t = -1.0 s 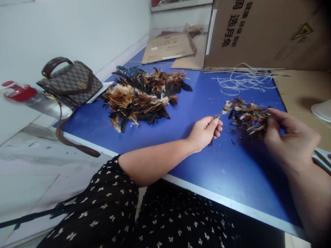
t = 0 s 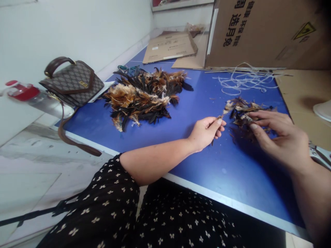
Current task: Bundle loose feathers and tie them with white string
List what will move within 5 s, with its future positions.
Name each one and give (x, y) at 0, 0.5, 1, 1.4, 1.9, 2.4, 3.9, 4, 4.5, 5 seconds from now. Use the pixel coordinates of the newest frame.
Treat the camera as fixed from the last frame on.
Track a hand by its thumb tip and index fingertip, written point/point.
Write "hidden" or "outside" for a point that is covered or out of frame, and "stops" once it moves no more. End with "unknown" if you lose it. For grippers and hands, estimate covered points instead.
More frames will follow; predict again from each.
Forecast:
small bunch of brown and black feathers: (215, 129) (221, 132) (219, 134) (219, 136) (221, 139) stops
left hand: (222, 120)/(225, 125) (231, 124)/(231, 129) (229, 123)/(232, 128) (230, 121)/(229, 125) (233, 127)/(234, 131) (241, 136)/(234, 139) (235, 126)/(234, 130) (235, 126)/(234, 129) (235, 125)/(233, 130) (237, 128)/(234, 133)
right hand: (251, 127)/(251, 127) (236, 133)/(234, 136) (232, 136)/(228, 133) (245, 131)/(246, 132) (238, 133)/(237, 133) (235, 134)/(234, 128) (238, 131)/(239, 131) (236, 133)/(236, 133) (240, 133)/(239, 125) (250, 125)/(248, 123)

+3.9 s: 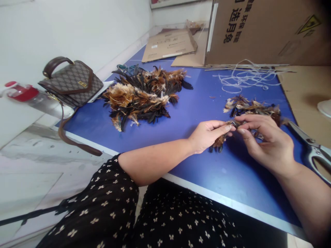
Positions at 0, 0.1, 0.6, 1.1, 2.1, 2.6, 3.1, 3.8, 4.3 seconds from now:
left hand: (235, 125)/(234, 129) (235, 125)/(235, 128) (236, 124)/(233, 129) (237, 127)/(235, 132) (235, 126)/(234, 132) (242, 135)/(234, 139) (241, 133)/(232, 138) (239, 131)/(232, 137) (242, 130)/(232, 135)
right hand: (239, 130)/(239, 130) (236, 132)/(236, 132) (240, 132)/(239, 124) (251, 124)/(249, 122) (237, 132)/(235, 132) (237, 132)/(236, 131) (236, 135)/(232, 131) (237, 136)/(233, 124) (235, 138)/(232, 123)

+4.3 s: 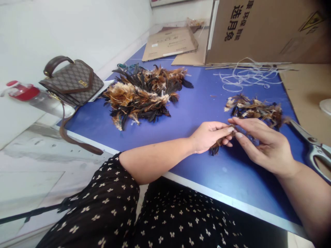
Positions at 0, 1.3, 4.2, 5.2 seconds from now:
small bunch of brown and black feathers: (219, 143) (219, 145) (221, 143) (218, 152)
silver scissors: (314, 147) (314, 147) (282, 174) (281, 177)
left hand: (243, 128)/(233, 134) (243, 132)/(238, 139) (242, 132)/(243, 138) (250, 146)/(245, 154)
right hand: (236, 137)/(233, 122) (242, 130)/(235, 124) (268, 185)/(280, 185) unknown

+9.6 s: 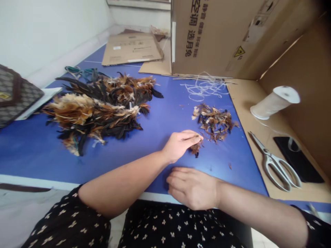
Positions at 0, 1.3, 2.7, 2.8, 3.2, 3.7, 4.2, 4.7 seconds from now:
small bunch of brown and black feathers: (195, 147) (189, 137) (192, 140) (192, 141) (193, 138) (189, 138) (191, 141) (193, 145)
white string from the spool: (277, 132) hidden (272, 130) (268, 127) (251, 121) (230, 127) (231, 127) (228, 128)
left hand: (203, 138)/(203, 139) (193, 126)/(195, 131) (197, 130)/(196, 133) (197, 130)/(196, 133) (197, 129)/(197, 132) (194, 128)/(198, 131) (199, 134)/(199, 139) (201, 142)/(199, 147)

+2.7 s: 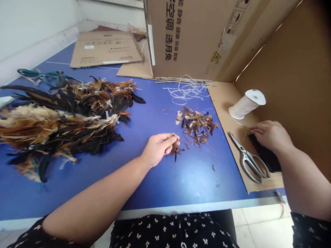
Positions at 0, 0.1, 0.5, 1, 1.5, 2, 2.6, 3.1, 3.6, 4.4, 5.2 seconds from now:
small bunch of brown and black feathers: (175, 147) (175, 148) (176, 145) (172, 146) (175, 147) (177, 151) (177, 146) (176, 147) (184, 153) (176, 138) (177, 143)
white string from the spool: (247, 128) (244, 125) (229, 122) (210, 131) (211, 131) (208, 133) (209, 133) (211, 134) (209, 134) (203, 136) (207, 134)
left hand: (179, 137)/(179, 139) (179, 137)/(179, 139) (178, 136)/(180, 139) (175, 136)/(180, 137) (181, 140)/(182, 144) (184, 148)/(183, 153) (178, 141)/(182, 144) (180, 140)/(180, 146) (183, 154)/(186, 157) (178, 138)/(178, 140) (181, 142)/(181, 146)
right hand: (251, 125)/(252, 129) (248, 127)/(249, 129) (230, 124)/(230, 122) (181, 138)/(182, 138) (185, 143)/(185, 144) (182, 145)/(181, 148) (185, 149)/(185, 150) (184, 142)/(184, 145) (184, 146)/(187, 152) (177, 147)/(179, 153) (180, 144)/(184, 150)

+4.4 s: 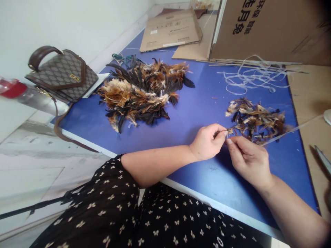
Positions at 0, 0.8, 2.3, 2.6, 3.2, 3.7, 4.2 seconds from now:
small bunch of brown and black feathers: (225, 132) (228, 137) (227, 137) (225, 136) (224, 137) (224, 138) (225, 140)
white string from the spool: (274, 139) (281, 139) (274, 140) (269, 142) (275, 137) (274, 139) (273, 139)
left hand: (228, 133)/(227, 135) (235, 137)/(231, 142) (240, 137)/(228, 139) (242, 138)/(227, 137) (235, 132)/(230, 132) (237, 133)/(230, 135) (233, 140)/(231, 140)
right hand: (228, 142)/(227, 150) (233, 140)/(234, 148) (230, 143)/(233, 153) (226, 146)/(232, 160) (230, 138)/(229, 131) (228, 141)/(227, 146) (232, 142)/(230, 150)

